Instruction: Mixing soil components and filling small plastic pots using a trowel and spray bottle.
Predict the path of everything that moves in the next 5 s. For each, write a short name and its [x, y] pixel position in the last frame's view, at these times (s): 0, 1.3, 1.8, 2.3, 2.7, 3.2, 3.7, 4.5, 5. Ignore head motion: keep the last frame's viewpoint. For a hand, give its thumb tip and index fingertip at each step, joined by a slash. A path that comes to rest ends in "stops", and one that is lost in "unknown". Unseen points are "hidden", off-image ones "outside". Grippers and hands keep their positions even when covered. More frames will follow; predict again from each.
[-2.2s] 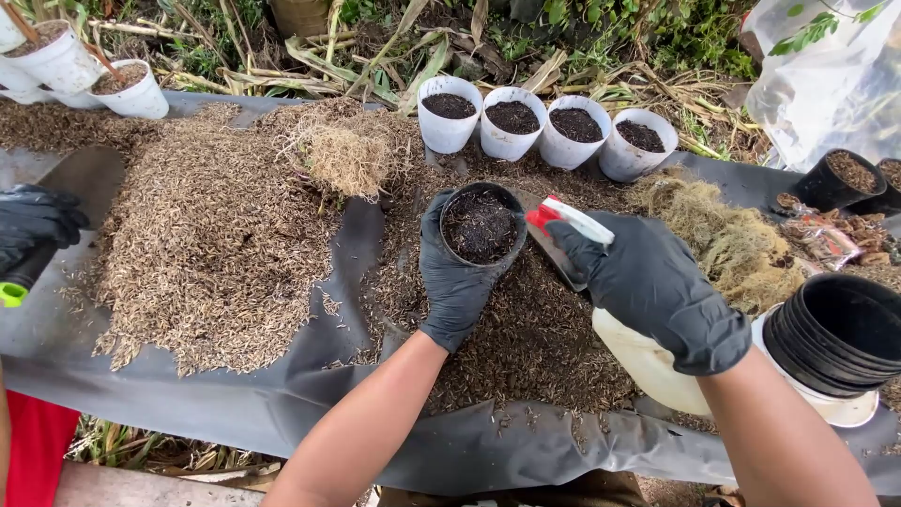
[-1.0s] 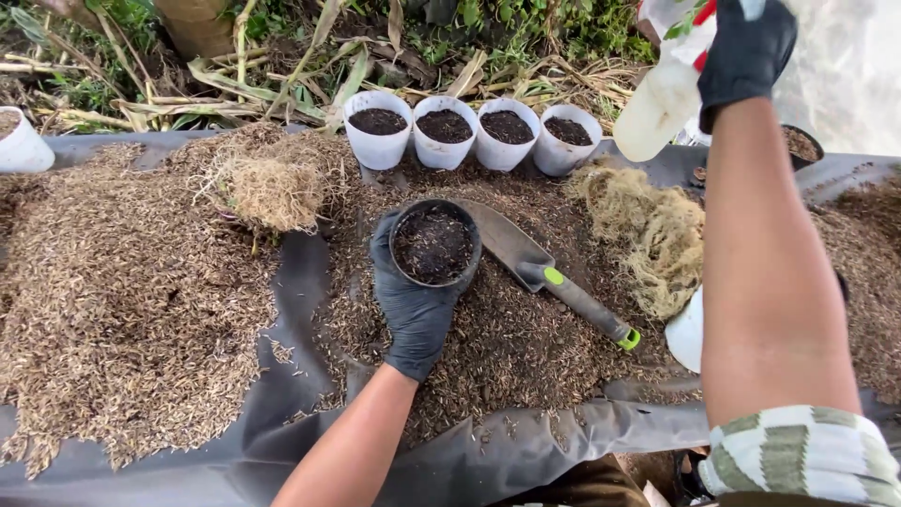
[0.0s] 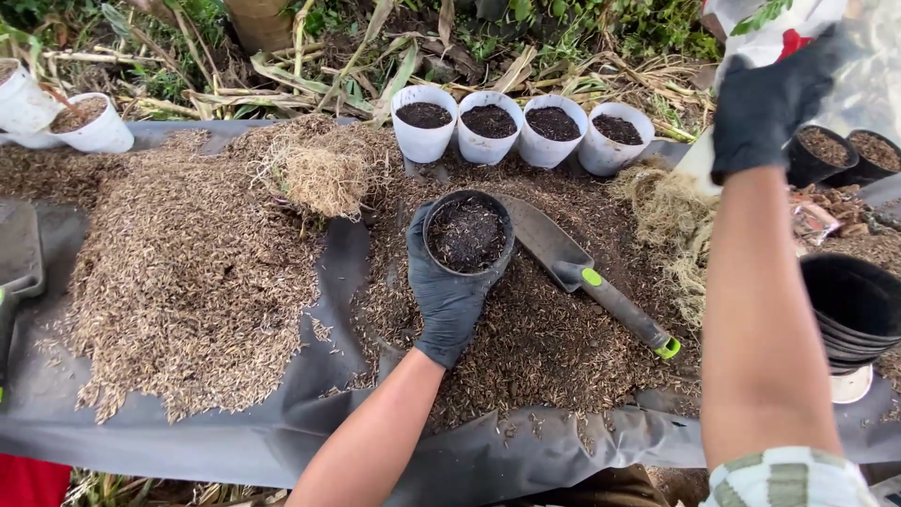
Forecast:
small black pot filled with soil: [467, 235] [478, 128] [463, 86] [453, 82] [456, 83] [456, 83] [459, 84] stops
left hand: [507, 261]/[434, 209] [470, 245]/[425, 209] [469, 243]/[428, 209] [464, 242]/[423, 208] [463, 240]/[426, 207] [463, 241]/[426, 208] [466, 242]/[427, 208] [466, 242]/[422, 209] [481, 247]/[439, 217]
right hand: [730, 67]/[837, 36] [474, 130]/[474, 115] [439, 104]/[476, 57] [429, 95]/[470, 72] [430, 99]/[464, 68] [432, 99]/[471, 53] [439, 102]/[476, 51] [506, 139]/[572, 60] [524, 193]/[558, 131]

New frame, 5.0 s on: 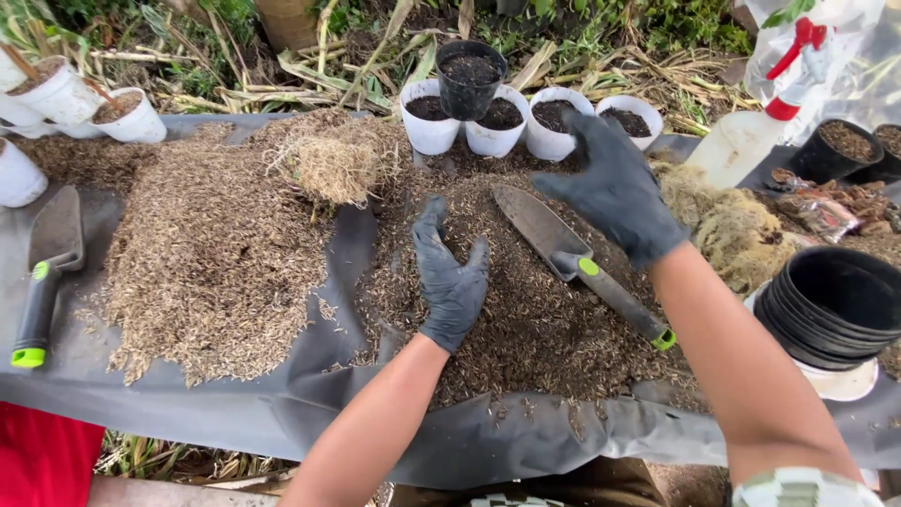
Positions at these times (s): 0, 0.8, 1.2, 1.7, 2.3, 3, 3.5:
right hand: [523, 178]/[560, 119] [444, 96]/[500, 37] [448, 95]/[479, 52] [446, 96]/[497, 38] [444, 86]/[492, 27] [439, 99]/[505, 18] [443, 92]/[516, 20]

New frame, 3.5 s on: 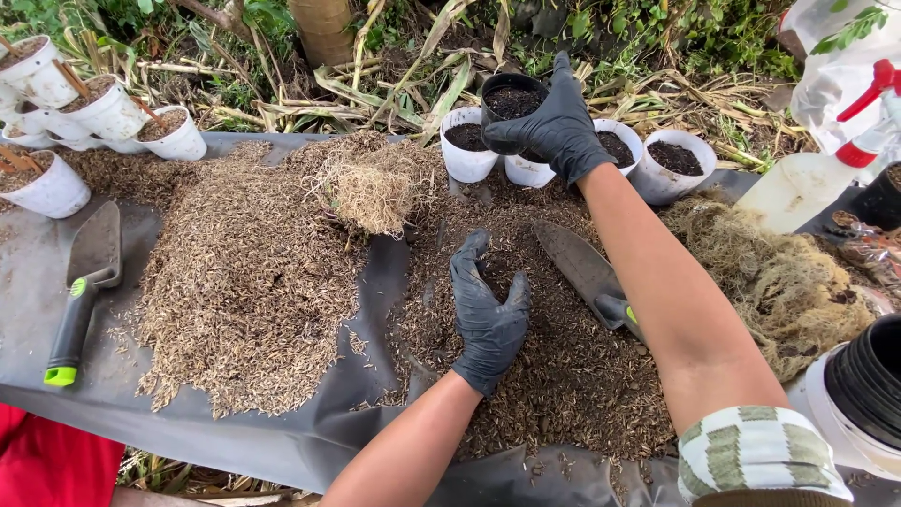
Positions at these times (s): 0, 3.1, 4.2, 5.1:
metal trowel with gray and green handle: [597, 292] [652, 365] [641, 371] [653, 366]
left hand: [516, 272]/[483, 236] [481, 277]/[491, 249] [463, 216]/[464, 195] [530, 192]/[524, 176]
right hand: [483, 123]/[563, 51] [676, 391]/[679, 373] [668, 392]/[674, 373] [678, 393]/[688, 370]

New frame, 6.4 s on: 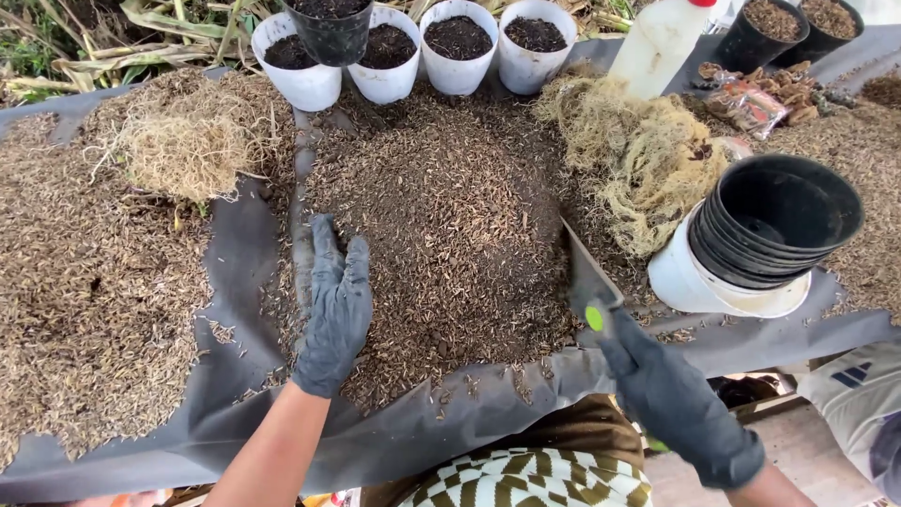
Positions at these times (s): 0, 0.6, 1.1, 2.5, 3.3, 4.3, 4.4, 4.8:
metal trowel with gray and green handle: [594, 299] [551, 207] [555, 140] [520, 141] [503, 111] [544, 223] [537, 244] [510, 365]
left hand: [353, 269]/[358, 234] [408, 155]/[362, 150] [337, 152]/[335, 116] [401, 137]/[387, 119] [368, 157]/[353, 125] [325, 201]/[351, 158] [331, 186]/[353, 155] [307, 171]/[347, 154]
right hand: [601, 340]/[591, 303] [549, 255]/[562, 216] [571, 165]/[588, 149] [525, 177]/[533, 189] [494, 144]/[512, 138] [562, 244]/[583, 236] [551, 271]/[583, 257] [538, 368]/[515, 332]

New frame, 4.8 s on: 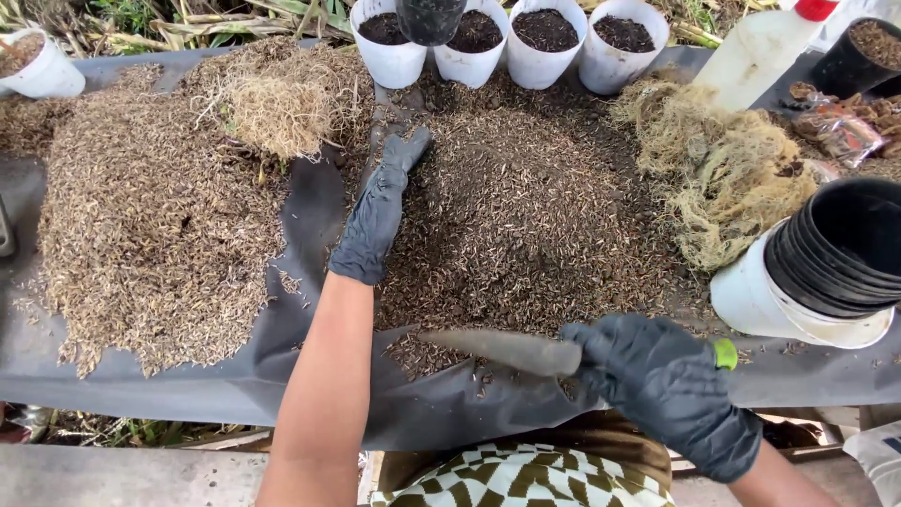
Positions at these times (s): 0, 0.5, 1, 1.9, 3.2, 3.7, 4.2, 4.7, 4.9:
metal trowel with gray and green handle: [556, 356] [540, 282] [650, 253] [615, 254] [632, 235] [613, 193] [626, 176] [621, 145] [627, 141]
left hand: [394, 139]/[427, 130] [378, 144]/[427, 128] [408, 156]/[406, 122] [469, 179]/[429, 144] [453, 168]/[418, 143] [465, 161]/[435, 134] [440, 152]/[418, 126] [453, 88]/[436, 80] [456, 90]/[443, 80]
right hand: [584, 364]/[567, 325] [560, 283]/[565, 287] [635, 299]/[649, 281] [621, 271]/[582, 292] [641, 258]/[595, 272] [613, 206]/[582, 226] [602, 211]/[602, 201] [601, 175]/[624, 178] [596, 174]/[614, 177]

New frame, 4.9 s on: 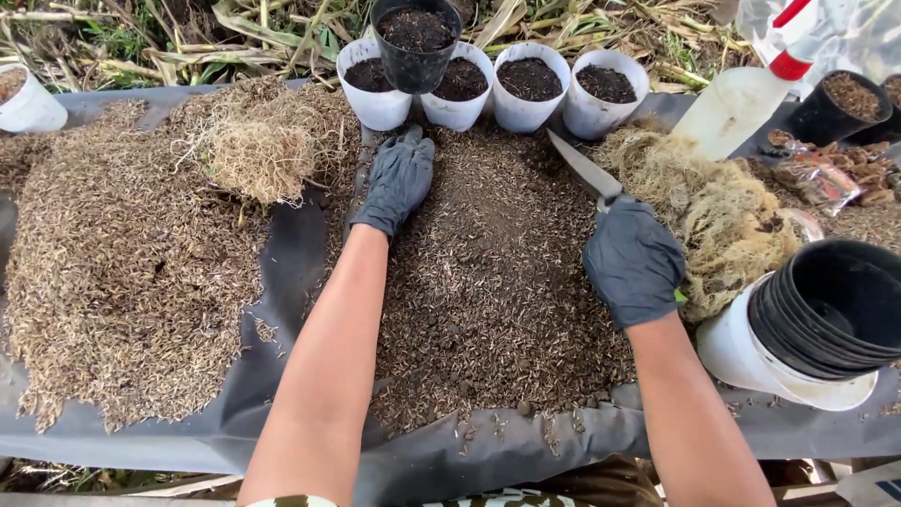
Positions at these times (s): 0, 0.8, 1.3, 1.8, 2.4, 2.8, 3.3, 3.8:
metal trowel with gray and green handle: [604, 190] [590, 197] [574, 192] [609, 177] [581, 165] [543, 145] [568, 171] [615, 227]
left hand: [437, 135]/[425, 124] [432, 156]/[426, 137] [444, 156]/[436, 133] [429, 176]/[416, 153] [453, 146]/[450, 136] [453, 143]/[458, 133] [419, 149]/[427, 132] [418, 206]/[406, 182]
right hand: [574, 222]/[593, 224] [588, 231]/[604, 219] [567, 212]/[578, 233] [603, 202]/[622, 201] [581, 193]/[601, 186] [543, 173]/[561, 166] [570, 210]/[576, 193] [615, 242]/[633, 233]

